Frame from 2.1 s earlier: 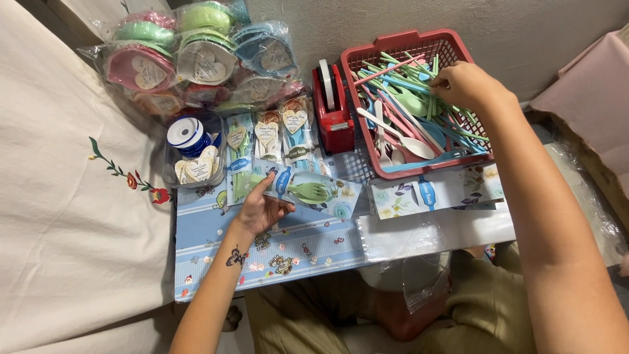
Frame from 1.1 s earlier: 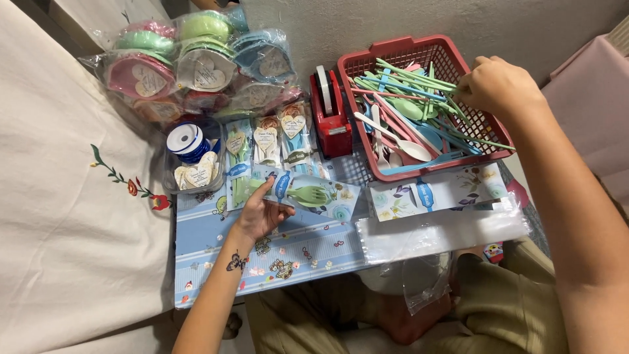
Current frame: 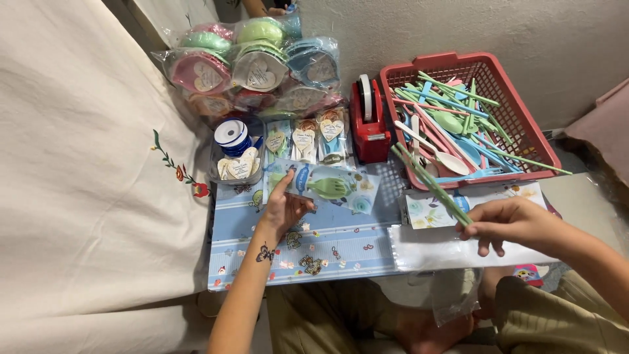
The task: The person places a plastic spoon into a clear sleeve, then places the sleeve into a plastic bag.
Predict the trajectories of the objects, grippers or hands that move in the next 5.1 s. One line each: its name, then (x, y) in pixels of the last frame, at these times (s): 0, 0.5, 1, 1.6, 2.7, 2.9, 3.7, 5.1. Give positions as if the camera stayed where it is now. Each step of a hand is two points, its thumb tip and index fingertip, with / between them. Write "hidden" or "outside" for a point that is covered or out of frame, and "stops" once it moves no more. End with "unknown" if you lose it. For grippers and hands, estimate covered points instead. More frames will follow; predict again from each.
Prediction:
clear sleeve with floral card and green spoon and fork: (322, 184) (312, 174) (312, 172) (313, 178) (338, 198) (341, 202) (349, 209) (341, 197)
pair of green chopsticks: (432, 186) (419, 194) (429, 198) (427, 202) (404, 210) (399, 212) (383, 216) (352, 195)
left hand: (295, 171)/(313, 181) (282, 165)/(304, 169) (278, 165)/(297, 166) (282, 168)/(304, 175) (312, 190)/(306, 222) (314, 193)/(307, 224) (326, 202)/(333, 215) (311, 193)/(327, 202)
right hand: (468, 233)/(460, 238) (452, 246)/(441, 251) (465, 250)/(455, 255) (473, 241)/(463, 247) (453, 239)/(454, 244) (448, 239)/(449, 245) (430, 240)/(435, 247) (400, 211)/(401, 205)

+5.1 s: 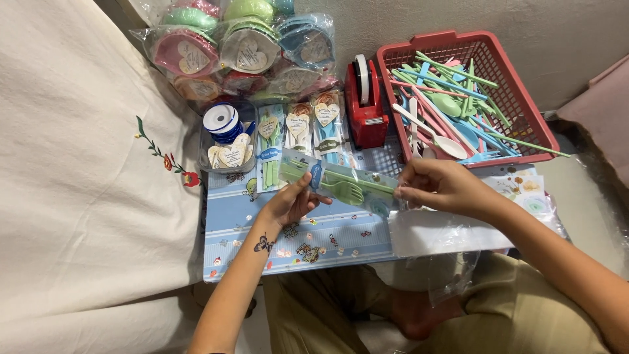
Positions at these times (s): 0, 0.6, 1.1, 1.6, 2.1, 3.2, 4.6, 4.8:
clear sleeve with floral card and green spoon and fork: (337, 182) (334, 180) (257, 210) (272, 218) (260, 210) (309, 171) (320, 176) (318, 176)
pair of green chopsticks: (350, 180) (328, 173) (253, 203) (265, 210) (255, 203) hidden hidden hidden
heart-shaped paper tag: hidden hidden hidden (227, 152) (236, 143) (397, 170) (367, 178) (363, 177)
left hand: (306, 178)/(322, 187) (304, 174)/(314, 184) (219, 201)/(243, 216) (238, 208)/(261, 221) (224, 203)/(247, 211) (281, 171)/(288, 183) (294, 179)/(292, 193) (292, 176)/(291, 190)
right hand: (399, 195)/(400, 189) (382, 185)/(389, 169) (310, 157)/(309, 146) (235, 153)/(233, 141) (244, 141)/(229, 120) (411, 172)/(403, 149) (386, 175)/(377, 136) (389, 172)/(374, 136)

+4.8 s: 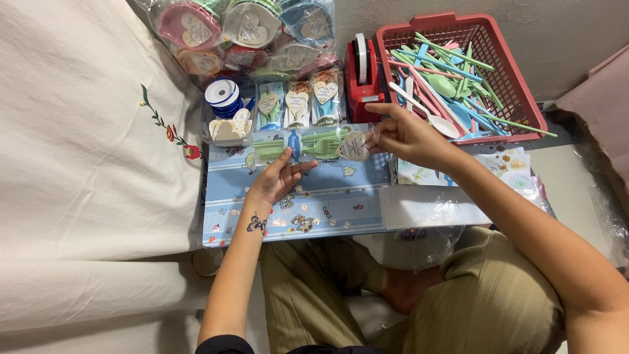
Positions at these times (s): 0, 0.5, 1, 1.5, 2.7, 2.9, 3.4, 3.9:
clear sleeve with floral card and green spoon and fork: (313, 147) (309, 144) (310, 146) (316, 155) (344, 217) (343, 209) (320, 160) (311, 165)
heart-shaped paper tag: (354, 147) (339, 144) (336, 147) (343, 153) hidden hidden hidden hidden
left hand: (288, 148)/(287, 162) (286, 147)/(288, 159) (288, 145)/(290, 159) (267, 158)/(289, 165) (354, 234)/(355, 216) (355, 220)/(361, 200) (323, 183)/(341, 156) (318, 206)/(323, 197)
right hand: (379, 142)/(367, 107) (371, 145)/(359, 112) (368, 145)/(354, 114) (384, 148)/(362, 112) (367, 217)/(359, 201) (376, 205)/(377, 202) (358, 181)/(358, 175) (348, 188)/(347, 182)

